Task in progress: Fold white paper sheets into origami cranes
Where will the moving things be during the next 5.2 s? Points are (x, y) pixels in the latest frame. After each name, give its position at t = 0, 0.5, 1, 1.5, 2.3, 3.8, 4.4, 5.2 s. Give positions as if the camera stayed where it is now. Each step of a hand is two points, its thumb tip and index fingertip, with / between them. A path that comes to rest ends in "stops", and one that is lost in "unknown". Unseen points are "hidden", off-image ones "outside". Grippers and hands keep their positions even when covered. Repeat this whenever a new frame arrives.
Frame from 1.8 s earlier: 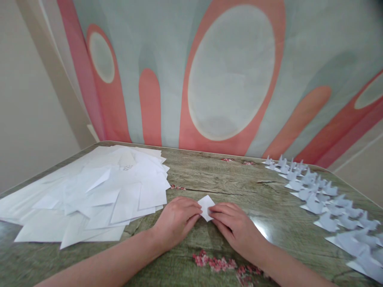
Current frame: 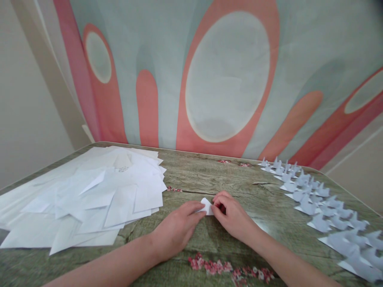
left hand: (196, 223)/(211, 215) (196, 211)/(205, 210) (198, 212)/(206, 211) (197, 210)/(205, 211) (205, 222)/(210, 209) (195, 215)/(211, 210) (200, 214)/(213, 208) (201, 214)/(211, 209)
right hand: (216, 207)/(217, 213) (217, 205)/(217, 211) (215, 205)/(217, 212) (215, 204)/(217, 209) (216, 203)/(216, 209) (216, 209)/(213, 209) (215, 209)/(209, 210) (215, 213)/(210, 210)

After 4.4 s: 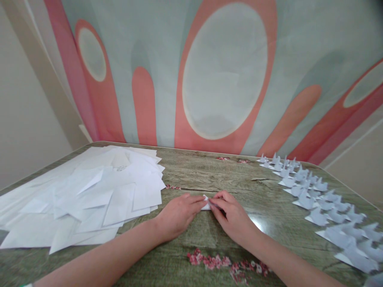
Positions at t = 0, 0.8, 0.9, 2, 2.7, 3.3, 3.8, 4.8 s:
left hand: (198, 211)/(211, 204) (200, 211)/(209, 206) (200, 212)/(209, 206) (204, 221)/(207, 204) (203, 221)/(207, 204) (206, 229)/(210, 210) (202, 228)/(195, 216) (195, 213)/(195, 213)
right hand: (213, 206)/(207, 207) (213, 210)/(208, 207) (212, 211)/(208, 206) (218, 219)/(211, 208) (231, 211)/(225, 211) (218, 216)/(211, 211) (217, 216)/(210, 209) (212, 211)/(213, 204)

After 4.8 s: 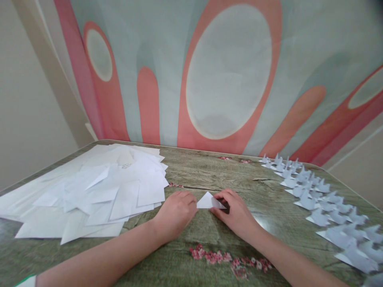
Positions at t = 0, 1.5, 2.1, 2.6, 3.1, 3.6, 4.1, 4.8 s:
left hand: (197, 210)/(197, 210) (197, 203)/(202, 206) (196, 203)/(202, 206) (198, 204)/(204, 207) (202, 210)/(204, 212) (202, 213)/(207, 214) (201, 211)/(204, 211) (200, 202)/(203, 197)
right hand: (213, 209)/(214, 202) (212, 214)/(212, 211) (214, 210)/(210, 208) (215, 206)/(210, 208) (219, 204)/(216, 205) (220, 203)/(213, 202) (212, 221)/(210, 216) (215, 204)/(217, 211)

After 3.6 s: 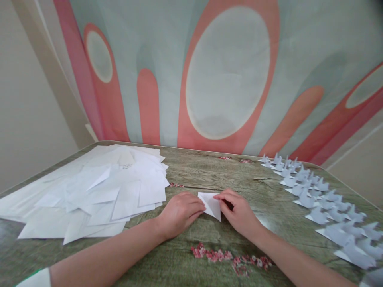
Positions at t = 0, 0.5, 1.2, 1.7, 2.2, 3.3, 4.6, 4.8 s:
left hand: (203, 212)/(208, 213) (202, 210)/(204, 210) (201, 201)/(203, 197) (215, 237)/(211, 210) unknown
right hand: (221, 201)/(213, 201) (212, 220)/(211, 215) (216, 203)/(218, 209) (215, 202)/(217, 207) (215, 202)/(216, 202) (217, 212)/(217, 207) (217, 210)/(220, 203) (215, 210)/(220, 203)

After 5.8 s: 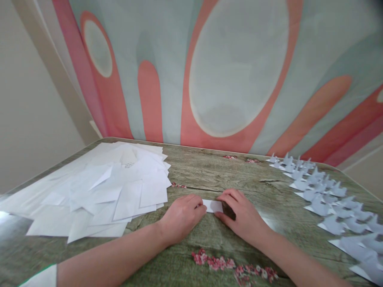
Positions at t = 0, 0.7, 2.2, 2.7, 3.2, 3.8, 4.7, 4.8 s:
partly folded white origami paper: (212, 206) (209, 198) (210, 200) (208, 201) (210, 200) (211, 202) (209, 205) (209, 206)
left hand: (204, 213)/(202, 213) (204, 212)/(206, 208) (212, 227)/(210, 208) (204, 223)/(200, 214) (207, 217)/(202, 213) (205, 210)/(207, 197) (206, 210)/(210, 203) (207, 210)/(210, 204)
right hand: (220, 212)/(218, 203) (220, 212)/(211, 207) (222, 212)/(215, 205) (225, 210)/(216, 207) (218, 208)/(214, 194) (218, 209)/(215, 197) (218, 209)/(212, 204) (218, 210)/(213, 205)

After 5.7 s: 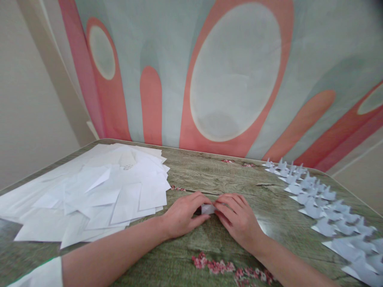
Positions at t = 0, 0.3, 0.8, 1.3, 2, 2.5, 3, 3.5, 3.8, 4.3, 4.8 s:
partly folded white origami paper: (208, 209) (209, 209) (213, 205) (215, 202) (213, 199) (211, 197) (210, 197) (210, 196) (211, 198) (212, 199) (214, 205)
left hand: (208, 217)/(212, 208) (209, 218)/(214, 208) (206, 210)/(212, 207) (205, 213)/(210, 205) (208, 218)/(212, 202) (205, 212)/(209, 206) (204, 211)/(207, 205) (205, 212)/(208, 208) (203, 211)/(209, 204) (203, 207)/(209, 206) (204, 202)/(204, 206)
right hand: (220, 212)/(213, 207) (221, 211)/(214, 208) (222, 211)/(218, 214) (225, 207)/(222, 209) (226, 204)/(223, 205) (190, 261)/(177, 254) (167, 254)/(160, 251) (215, 208)/(207, 203) (219, 209)/(215, 210) (222, 210)/(217, 210) (223, 202)/(222, 208)

